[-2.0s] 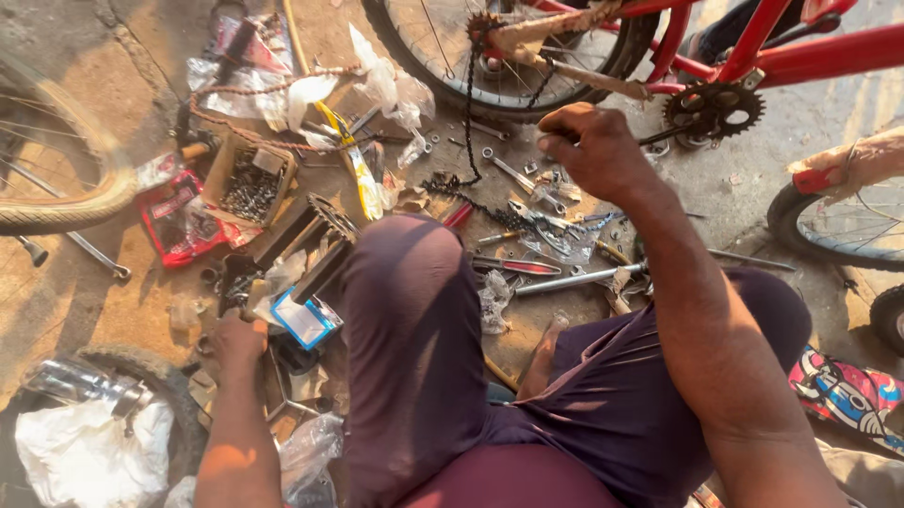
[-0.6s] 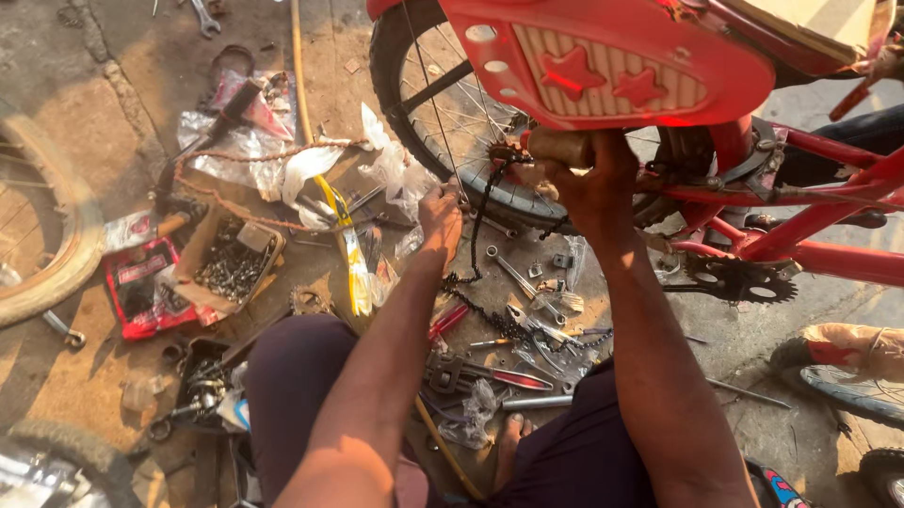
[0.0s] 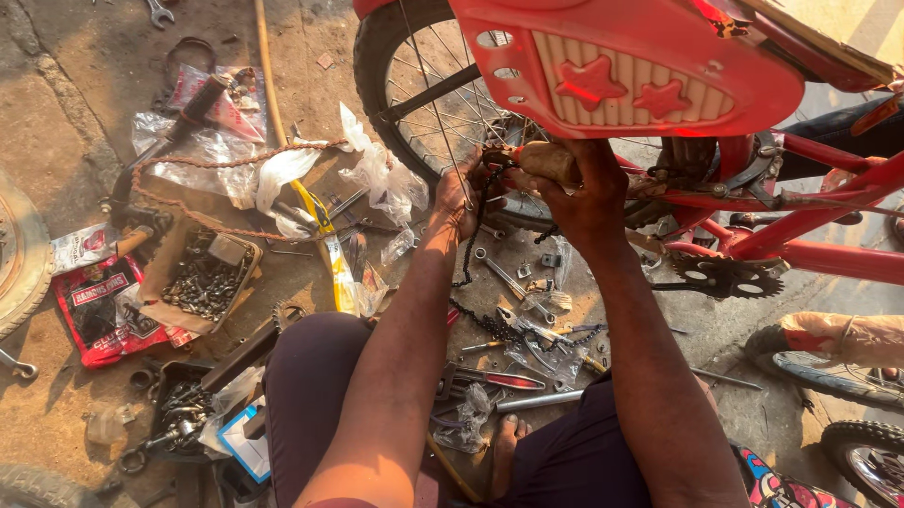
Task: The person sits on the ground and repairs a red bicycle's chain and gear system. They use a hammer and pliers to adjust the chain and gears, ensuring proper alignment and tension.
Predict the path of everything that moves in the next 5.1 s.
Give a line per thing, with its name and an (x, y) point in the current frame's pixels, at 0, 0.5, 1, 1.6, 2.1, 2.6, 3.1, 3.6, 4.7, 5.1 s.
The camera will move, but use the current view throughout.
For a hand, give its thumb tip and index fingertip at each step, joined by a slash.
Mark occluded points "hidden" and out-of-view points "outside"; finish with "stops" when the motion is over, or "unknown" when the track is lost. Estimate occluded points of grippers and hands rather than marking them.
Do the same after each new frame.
left hand: (471, 148)/(496, 162) (473, 144)/(483, 169) (473, 142)/(482, 170) (466, 144)/(487, 165) (479, 154)/(482, 163) (478, 151)/(491, 169) (467, 145)/(478, 172) (473, 152)/(468, 179) (464, 129)/(476, 159) (487, 140)/(487, 161)
right hand: (534, 183)/(557, 133) (537, 183)/(560, 133) (537, 182)/(557, 133) (537, 183)/(556, 136) (542, 181)/(561, 130) (542, 179)/(559, 130) (544, 177)/(562, 126) (548, 176)/(568, 123) (549, 175)/(577, 131) (546, 175)/(574, 132)

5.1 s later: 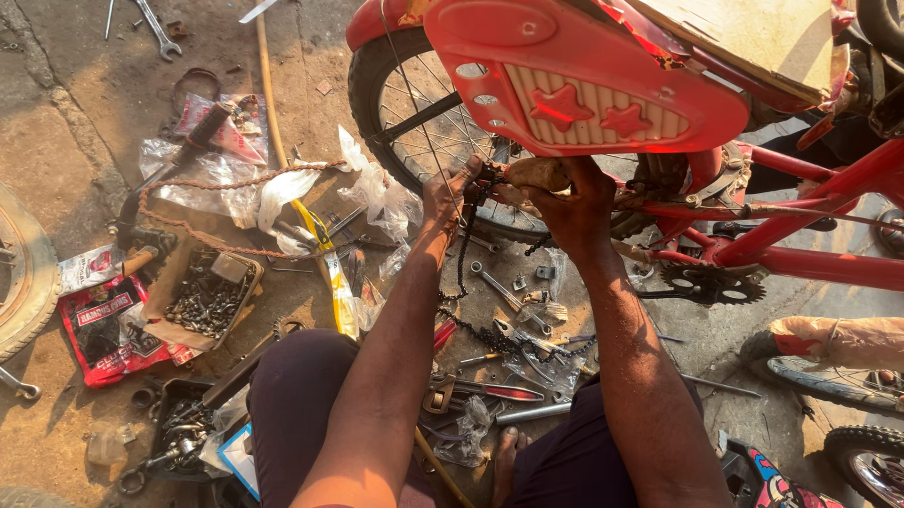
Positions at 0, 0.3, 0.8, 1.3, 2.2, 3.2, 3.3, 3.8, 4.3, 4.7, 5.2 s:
right hand: (524, 191)/(546, 148) (524, 191)/(547, 145) (524, 190)/(546, 146) (530, 176)/(553, 148) (526, 170)/(544, 146) (524, 161)/(540, 141) (524, 161)/(540, 140) (524, 161)/(541, 141) (521, 161)/(538, 143) (524, 162)/(535, 145) (530, 160)/(538, 160)

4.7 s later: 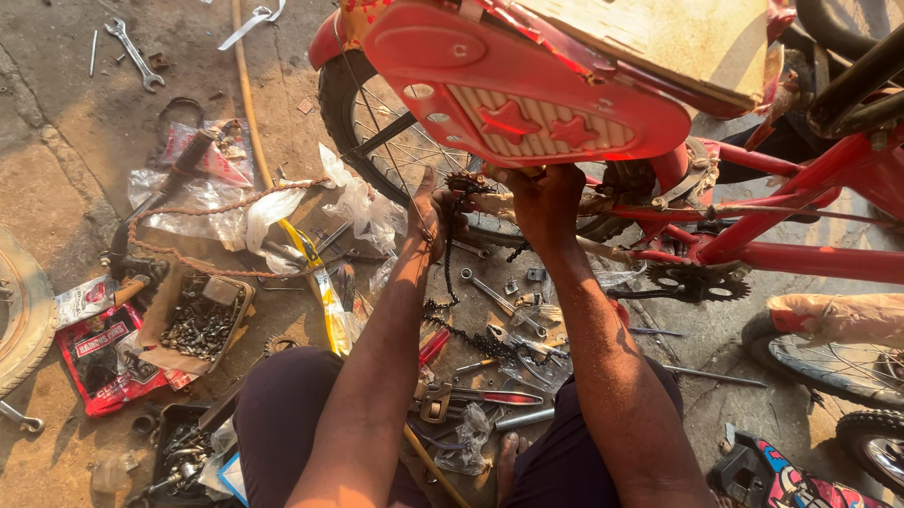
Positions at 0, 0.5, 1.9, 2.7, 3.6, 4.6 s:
tan oil bottle with red nozzle: (514, 172) (521, 178) (509, 181) (521, 187) (167, 338) (197, 306)
left hand: (433, 169)/(466, 192) (440, 168)/(463, 191) (414, 165)/(431, 171) (503, 229)/(490, 222) (184, 375)/(166, 371) (431, 220)/(423, 219)
right hand: (498, 167)/(509, 149) (505, 164)/(514, 163) (498, 185)/(507, 168) (570, 245)/(566, 212) (502, 317)/(499, 297) (528, 245)/(523, 256)

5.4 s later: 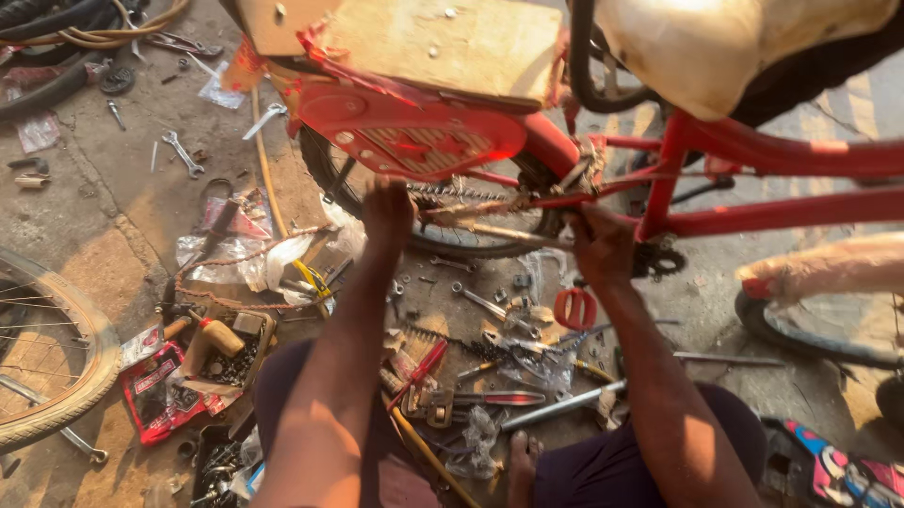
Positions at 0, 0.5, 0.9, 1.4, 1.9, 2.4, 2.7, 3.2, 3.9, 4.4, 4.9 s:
black bicycle chain: (459, 195) (452, 202) (450, 202) (521, 218) (512, 213) (516, 217) (446, 279) (523, 219) (462, 304) (439, 249) (430, 244)
left hand: (398, 194)/(397, 191) (401, 196)/(402, 185) (389, 197)/(386, 191) (494, 236)/(487, 220) (648, 242)/(656, 235) (680, 232)/(663, 222) (655, 226)/(647, 225) (673, 226)/(664, 219) (591, 222)/(576, 217) (578, 245)/(589, 234) (578, 236)/(589, 231)
right hand: (572, 216)/(571, 210) (635, 230)/(642, 220) (643, 235)/(649, 223) (673, 249)/(671, 230) (680, 253)/(682, 237) (669, 259)/(669, 258) (676, 252)/(677, 249) (691, 212)/(678, 217) (689, 245)/(681, 240) (573, 255)/(576, 259) (594, 259)/(590, 253)

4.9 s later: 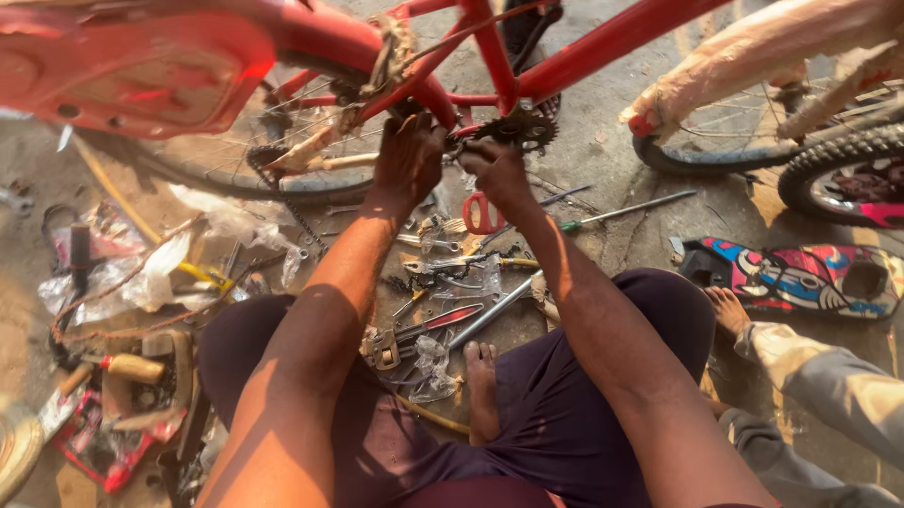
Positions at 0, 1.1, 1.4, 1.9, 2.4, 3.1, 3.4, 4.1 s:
black bicycle chain: (292, 209) (356, 133) (362, 129) (374, 126) (367, 133) (325, 246) (323, 243) (376, 172)
left hand: (437, 142)/(447, 132) (457, 124)/(463, 109) (486, 118)/(489, 106) (498, 106)/(503, 104) (506, 115)/(510, 105) stops
right hand: (467, 160)/(463, 155) (530, 119)/(534, 101) (534, 119)/(536, 97) (544, 118)/(543, 98) (552, 134)/(549, 113) (409, 309)/(413, 310) (429, 288)/(431, 288) (523, 199)/(530, 195)

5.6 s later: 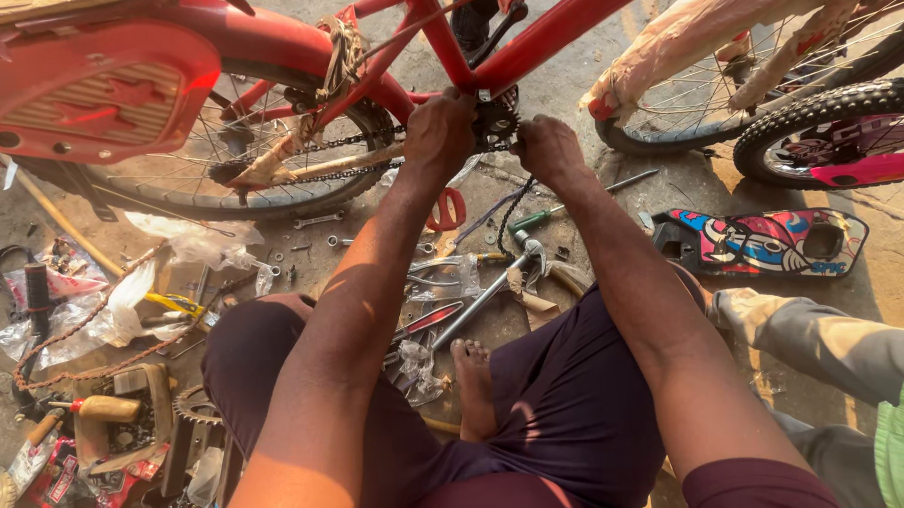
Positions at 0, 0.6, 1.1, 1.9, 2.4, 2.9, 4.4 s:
right hand: (515, 145)/(524, 147) (545, 141)/(549, 127) (536, 127)/(545, 114) (521, 121)/(518, 106) (521, 116)/(521, 105) (519, 122)/(514, 108) (519, 123)/(520, 114)

